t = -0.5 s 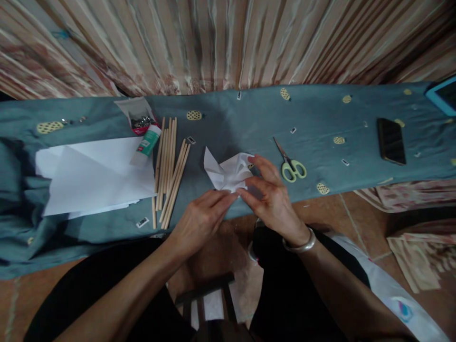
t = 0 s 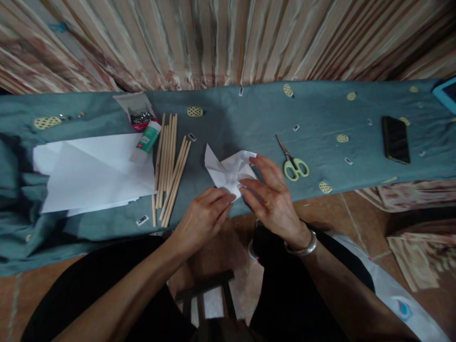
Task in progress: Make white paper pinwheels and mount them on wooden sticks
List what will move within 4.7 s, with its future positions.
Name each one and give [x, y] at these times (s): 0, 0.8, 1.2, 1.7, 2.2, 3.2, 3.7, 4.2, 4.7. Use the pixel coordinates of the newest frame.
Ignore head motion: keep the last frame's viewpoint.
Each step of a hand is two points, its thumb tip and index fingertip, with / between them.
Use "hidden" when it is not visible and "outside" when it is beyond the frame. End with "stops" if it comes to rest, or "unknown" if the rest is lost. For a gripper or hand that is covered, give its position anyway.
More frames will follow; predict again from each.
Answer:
white paper pinwheel: [231, 175] [230, 175] [230, 175] [229, 175] [230, 173] [226, 177] [225, 177] [226, 179] [224, 185]
left hand: [231, 206]/[238, 199] [230, 206]/[235, 199] [230, 206]/[235, 199] [229, 206]/[235, 199] [230, 204]/[235, 196] [192, 197]/[203, 191] [188, 199]/[198, 191] [192, 186]/[198, 178] [210, 178]/[225, 180]
right hand: [243, 190]/[238, 184] [241, 193]/[232, 187] [245, 192]/[228, 180] [241, 192]/[224, 179] [242, 193]/[227, 181] [239, 194]/[229, 180] [237, 196]/[228, 182] [237, 190]/[228, 180] [238, 198]/[227, 187]

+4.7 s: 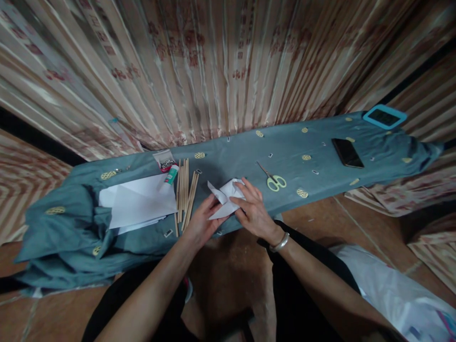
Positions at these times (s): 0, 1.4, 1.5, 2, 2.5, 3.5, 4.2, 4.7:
left hand: [215, 194]/[225, 195] [223, 202]/[219, 197] [223, 201]/[219, 197] [222, 202]/[220, 197] [220, 199]/[216, 196] [232, 202]/[228, 199] [234, 202]/[230, 199] [233, 208]/[229, 205]
right hand: [237, 207]/[228, 201] [218, 233]/[220, 201] [218, 233]/[220, 201] [218, 233]/[221, 203] [238, 211]/[248, 180] [236, 203]/[235, 202] [235, 204]/[238, 205] [237, 208]/[238, 206]

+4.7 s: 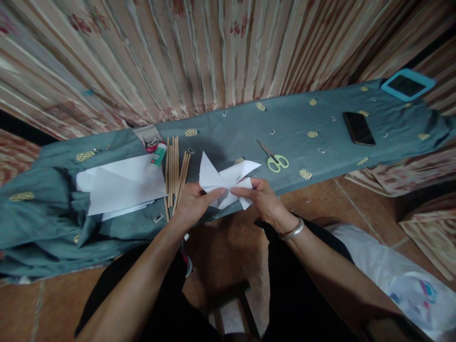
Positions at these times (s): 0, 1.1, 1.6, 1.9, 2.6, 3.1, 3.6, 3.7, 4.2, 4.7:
white paper pinwheel: [228, 184] [227, 186] [222, 184] [205, 178] [9, 173] [13, 173] [9, 173] [9, 174] [94, 170] [148, 160]
small metal thumbtack: hidden hidden hidden hidden hidden hidden hidden hidden [204, 157] [219, 171]
left hand: [226, 191]/[223, 189] [225, 192]/[222, 188] [221, 191]/[220, 191] [204, 184]/[204, 182] [7, 172]/[9, 170] [5, 176]/[13, 173] [0, 176]/[8, 170] [0, 176]/[8, 170] [93, 171]/[97, 169] [151, 163]/[149, 162]
right hand: [231, 191]/[232, 189] [229, 193]/[233, 193] [223, 193]/[229, 192] [217, 184]/[216, 178] [151, 144]/[152, 146] [151, 145]/[152, 146] [152, 139]/[153, 143] [151, 137]/[152, 143] [203, 172]/[206, 176] [222, 175]/[218, 175]

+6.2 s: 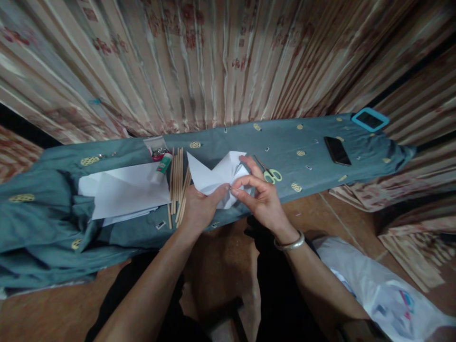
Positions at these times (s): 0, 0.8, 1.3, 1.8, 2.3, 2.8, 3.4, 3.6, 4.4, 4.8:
small metal thumbtack: [232, 187] [230, 188] [228, 191] [225, 194] [223, 194] [223, 196] [224, 191] stops
left hand: [228, 185]/[221, 180] [228, 186]/[221, 183] [225, 191]/[218, 187] [223, 194]/[217, 186] [221, 194]/[212, 182] [220, 194]/[212, 185] [222, 190]/[216, 186] [221, 189]/[216, 186] stops
right hand: [232, 190]/[233, 192] [233, 189]/[233, 191] [228, 192]/[230, 193] [226, 194]/[228, 195] [225, 198]/[234, 165] [224, 198]/[237, 165] [225, 192]/[238, 164] [225, 189]/[238, 164] stops

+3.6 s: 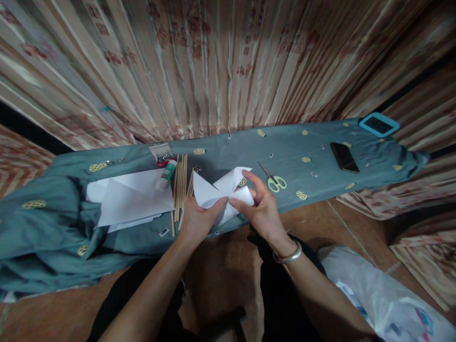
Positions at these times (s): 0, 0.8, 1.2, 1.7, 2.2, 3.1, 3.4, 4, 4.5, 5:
white paper pinwheel: [226, 193] [227, 192] [226, 193] [226, 193] [227, 192] [226, 190] [225, 191] [225, 191] [225, 192] [235, 195]
small metal thumbtack: [229, 199] [230, 197] [229, 198] [229, 197] [230, 195] [229, 194] [229, 194] [228, 195] [229, 196] [239, 197]
left hand: [225, 198]/[220, 194] [227, 198]/[223, 194] [228, 198]/[224, 193] [227, 198]/[223, 197] [228, 196]/[223, 194] [228, 195]/[225, 191] [228, 195]/[223, 190] [229, 195]/[222, 189] [229, 195]/[222, 189] [237, 198]/[228, 195]
right hand: [229, 199]/[242, 173] [232, 198]/[242, 173] [231, 198]/[241, 174] [231, 197]/[240, 177] [231, 195]/[241, 177] [230, 193]/[238, 178] [230, 195]/[237, 177] [230, 195]/[237, 178] [228, 197]/[235, 179] [246, 198]/[241, 200]

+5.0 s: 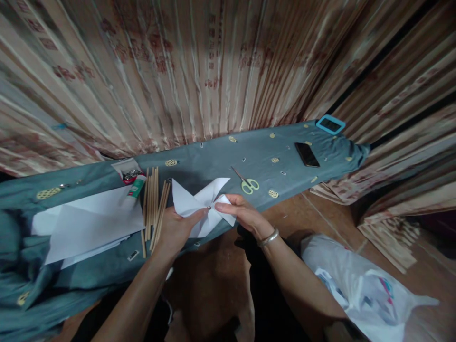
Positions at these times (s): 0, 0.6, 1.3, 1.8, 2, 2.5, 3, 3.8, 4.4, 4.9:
white paper pinwheel: [205, 205] [207, 207] [207, 211] [207, 210] [206, 210] [207, 211] [206, 210] [206, 212] [210, 211] [213, 216]
small metal thumbtack: [209, 207] [211, 211] [211, 213] [211, 212] [210, 214] [210, 215] [210, 214] [209, 215] [214, 212] [217, 217]
left hand: [207, 208]/[200, 206] [209, 212]/[205, 209] [210, 214]/[206, 211] [210, 214]/[206, 209] [209, 214]/[205, 209] [208, 215]/[206, 211] [208, 214]/[206, 210] [207, 216]/[206, 214] [174, 201]/[180, 197] [158, 214]/[164, 206]
right hand: [214, 208]/[212, 209] [212, 215]/[216, 212] [211, 216]/[211, 209] [211, 216]/[213, 211] [212, 218]/[213, 211] [210, 217]/[211, 212] [209, 217]/[210, 211] [209, 219]/[211, 214] [214, 213]/[216, 208] [219, 219]/[220, 214]

